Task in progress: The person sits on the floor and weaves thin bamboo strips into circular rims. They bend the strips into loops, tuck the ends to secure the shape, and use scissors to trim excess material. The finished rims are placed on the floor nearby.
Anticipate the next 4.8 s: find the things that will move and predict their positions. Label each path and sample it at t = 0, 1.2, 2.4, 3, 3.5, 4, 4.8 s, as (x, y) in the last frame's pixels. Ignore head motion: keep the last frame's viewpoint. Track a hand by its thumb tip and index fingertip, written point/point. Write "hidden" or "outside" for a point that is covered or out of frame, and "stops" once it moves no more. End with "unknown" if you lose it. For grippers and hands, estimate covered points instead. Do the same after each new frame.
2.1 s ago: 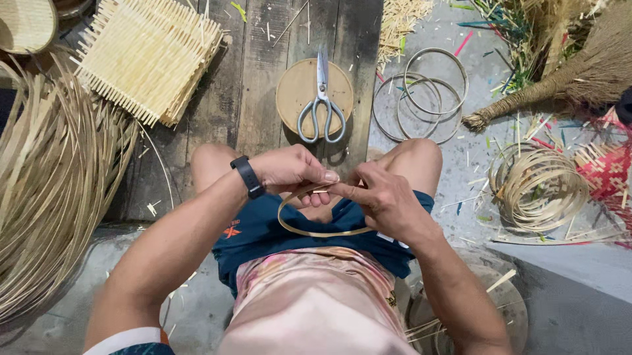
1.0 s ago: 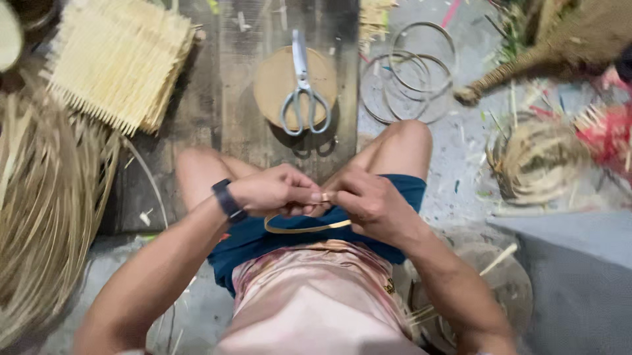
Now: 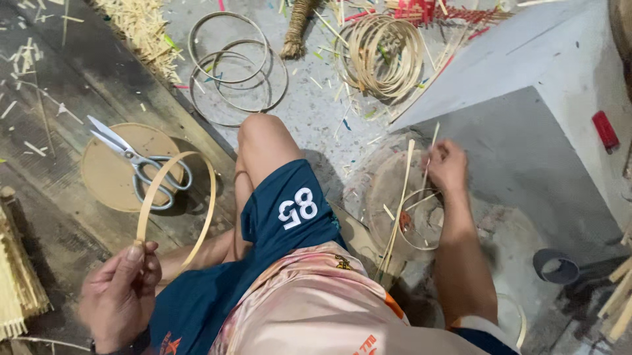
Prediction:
bamboo hoop: (178, 215) (170, 191) (179, 208) (231, 200) (152, 186) (91, 217) (181, 191)
thin bamboo binding strip: (431, 158) (200, 226) (174, 222) (173, 205) (125, 241) (139, 242) (199, 240)
left hand: (133, 251)/(151, 247) (180, 241)/(191, 229) (195, 234)/(196, 225) (207, 245)/(225, 243) (163, 235)/(165, 221) (49, 267)/(62, 252) (168, 238)/(182, 231)
right hand: (426, 149)/(426, 148) (216, 224)/(219, 222) (174, 232)/(168, 220) (165, 223)/(173, 226) (176, 224)/(178, 225) (304, 85)/(303, 91) (196, 220)/(190, 221)

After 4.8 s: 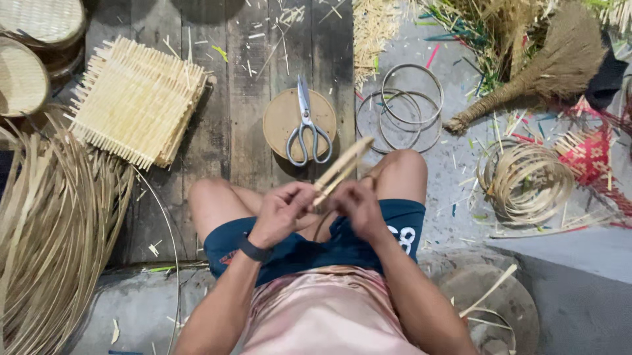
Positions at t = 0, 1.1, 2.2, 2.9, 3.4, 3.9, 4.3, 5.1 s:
bamboo hoop: (343, 171) (366, 207) (359, 192) (294, 221) (300, 241) (321, 224) (333, 209) (323, 198)
thin bamboo binding strip: (326, 212) (337, 169) (353, 189) (316, 200) (263, 172) (245, 176) (330, 236) (311, 258)
left hand: (310, 194)/(318, 197) (327, 222)/(335, 227) (311, 189)/(308, 175) (298, 195)/(300, 192) (307, 190)/(306, 200) (292, 181)/(289, 187) (302, 199)/(300, 190) (292, 193)/(291, 184)
right hand: (337, 197)/(331, 195) (314, 183)/(315, 189) (308, 190)/(300, 183) (303, 203)/(306, 198) (317, 193)/(318, 187) (331, 191)/(331, 183) (316, 197)/(316, 212) (310, 263)/(326, 266)

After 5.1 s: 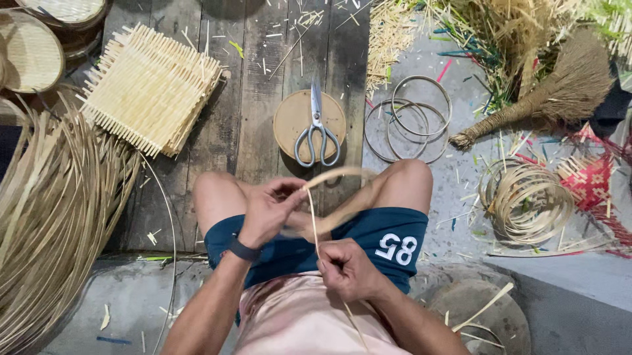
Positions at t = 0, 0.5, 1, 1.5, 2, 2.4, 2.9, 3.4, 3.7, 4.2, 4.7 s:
bamboo hoop: (334, 200) (315, 144) (341, 211) (343, 250) (347, 245) (336, 221) (377, 168) (420, 113) stops
thin bamboo binding strip: (320, 258) (355, 213) (364, 225) (306, 223) (328, 198) (376, 218) (405, 198) (373, 200) (355, 201) hidden hidden
long flat bamboo strip: (174, 237) (174, 237) (174, 237) (174, 237) (174, 237) (174, 237) (174, 237) (185, 233) (176, 244) (69, 260) (161, 179)
left hand: (305, 192)/(306, 184) (331, 206)/(335, 199) (311, 184)/(319, 182) (312, 171)/(323, 208) (311, 185)/(317, 207) (297, 173)/(288, 195) (234, 180)/(224, 172) (189, 237)/(185, 236) (180, 246)/(167, 239) (87, 266)/(87, 263) (107, 132)/(115, 137)
right hand: (319, 262)/(334, 267) (414, 245)/(410, 260) (370, 196)/(373, 184) (321, 211)/(324, 205) (332, 194)/(338, 186) (375, 173)/(372, 191) (414, 169)/(410, 172) (384, 175)/(379, 181) (353, 186)/(349, 191) (343, 182)/(333, 190) (324, 183)/(305, 191)

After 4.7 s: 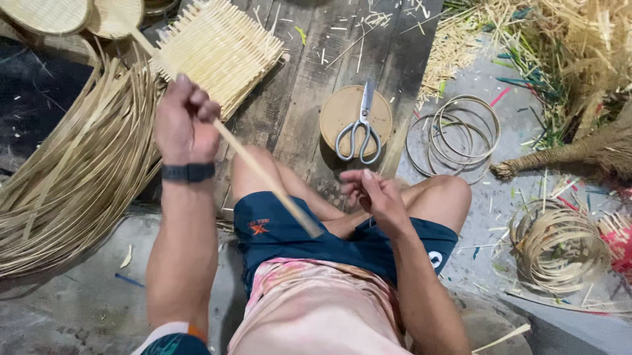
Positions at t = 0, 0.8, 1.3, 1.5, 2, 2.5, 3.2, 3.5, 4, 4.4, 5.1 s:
thin bamboo binding strip: hidden hidden hidden (401, 203) (349, 232) (381, 229) (373, 200) (370, 188) (369, 191) (360, 190) (357, 202)
long flat bamboo strip: (222, 130) (313, 202) (354, 246) (347, 241) (353, 226) (357, 227) (360, 222) (391, 145) (383, 143) (407, 196) (376, 182)
left hand: (177, 78)/(183, 84) (174, 120)/(184, 120) (273, 145)/(281, 157) (317, 162)/(322, 170) (364, 197)/(358, 210) (360, 211)/(355, 217) (354, 208)/(351, 219) (344, 180)/(350, 185) (341, 178)/(345, 180) (364, 210)/(366, 219) (344, 185)/(348, 193)
right hand: (366, 171)/(344, 176) (496, 195)/(485, 191) (456, 181)/(467, 169) (405, 206)/(387, 187) (386, 223)/(356, 206) (373, 219)/(376, 204) (380, 227)/(392, 195) (404, 201)/(402, 199) (398, 206)/(401, 208) (360, 172)/(367, 177) (375, 225)/(372, 226)

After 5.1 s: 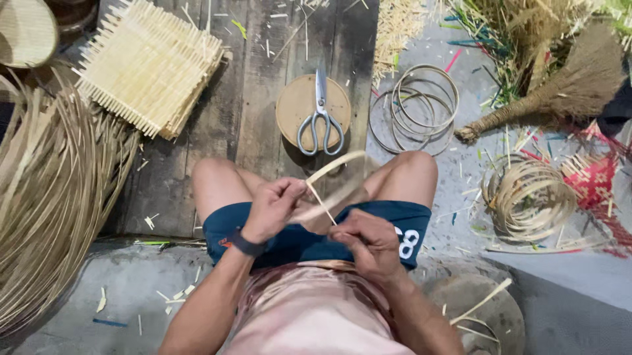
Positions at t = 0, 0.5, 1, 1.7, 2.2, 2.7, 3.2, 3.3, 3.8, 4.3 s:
thin bamboo binding strip: (322, 204) (320, 197) (320, 194) (314, 176) (310, 165) (328, 190) (350, 178) (345, 182) hidden hidden
long flat bamboo strip: (334, 184) (367, 205) (330, 149) (309, 154) (383, 204) (342, 160) (373, 192) (357, 206) (296, 216) (293, 227)
left hand: (307, 188)/(313, 195) (330, 223)/(339, 220) (308, 183)/(315, 183) (313, 192)/(314, 187) (342, 219)/(348, 226) (318, 190)/(321, 172) (313, 192)/(312, 180) (305, 192)/(307, 189) (308, 191)/(309, 188) (312, 184)/(316, 194)
right hand: (343, 225)/(340, 227) (298, 165)/(294, 173) (331, 223)/(329, 221) (326, 200)/(325, 190) (323, 176)/(321, 185) (329, 198)/(327, 193) (311, 193)/(308, 185) (310, 191)/(310, 187) (321, 188)/(324, 186) (325, 193)/(327, 193)

